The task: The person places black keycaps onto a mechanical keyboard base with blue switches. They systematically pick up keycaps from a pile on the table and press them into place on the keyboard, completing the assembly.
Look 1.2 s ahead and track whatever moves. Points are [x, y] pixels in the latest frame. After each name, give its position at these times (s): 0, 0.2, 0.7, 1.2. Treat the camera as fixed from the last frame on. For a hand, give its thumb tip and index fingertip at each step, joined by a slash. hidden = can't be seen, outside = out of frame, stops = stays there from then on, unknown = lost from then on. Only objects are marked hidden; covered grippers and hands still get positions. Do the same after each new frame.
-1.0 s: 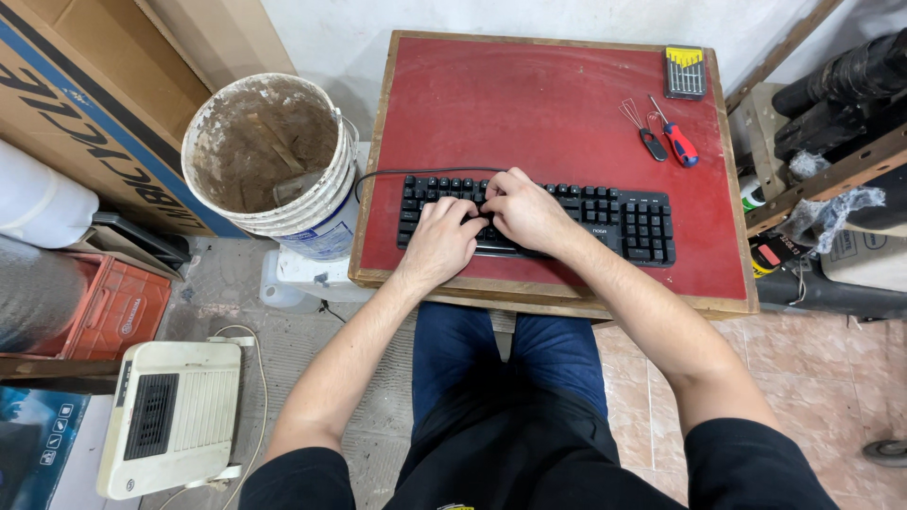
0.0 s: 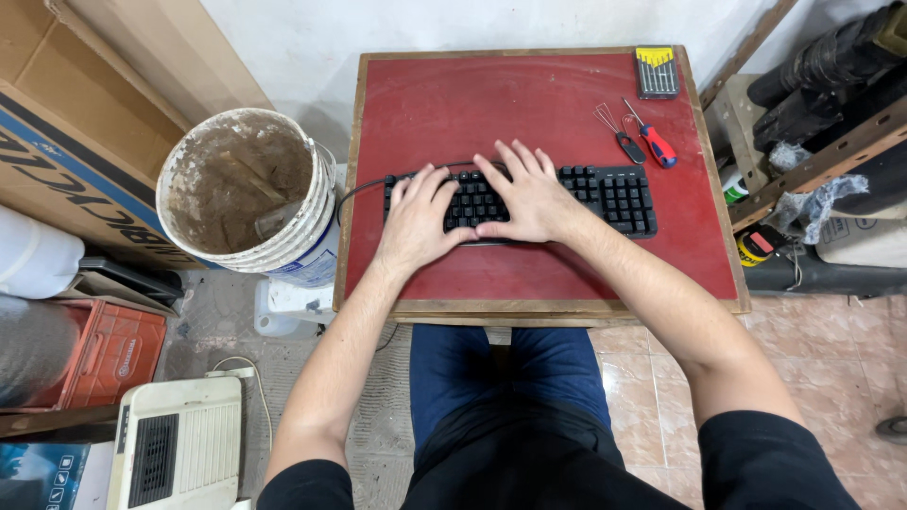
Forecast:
left hand: [478, 237]/[455, 184] [480, 227]/[462, 167] [506, 232]/[500, 180] [571, 236]/[563, 180]
right hand: [472, 237]/[476, 159] [474, 236]/[486, 166] [503, 227]/[518, 168] [555, 222]/[575, 167]

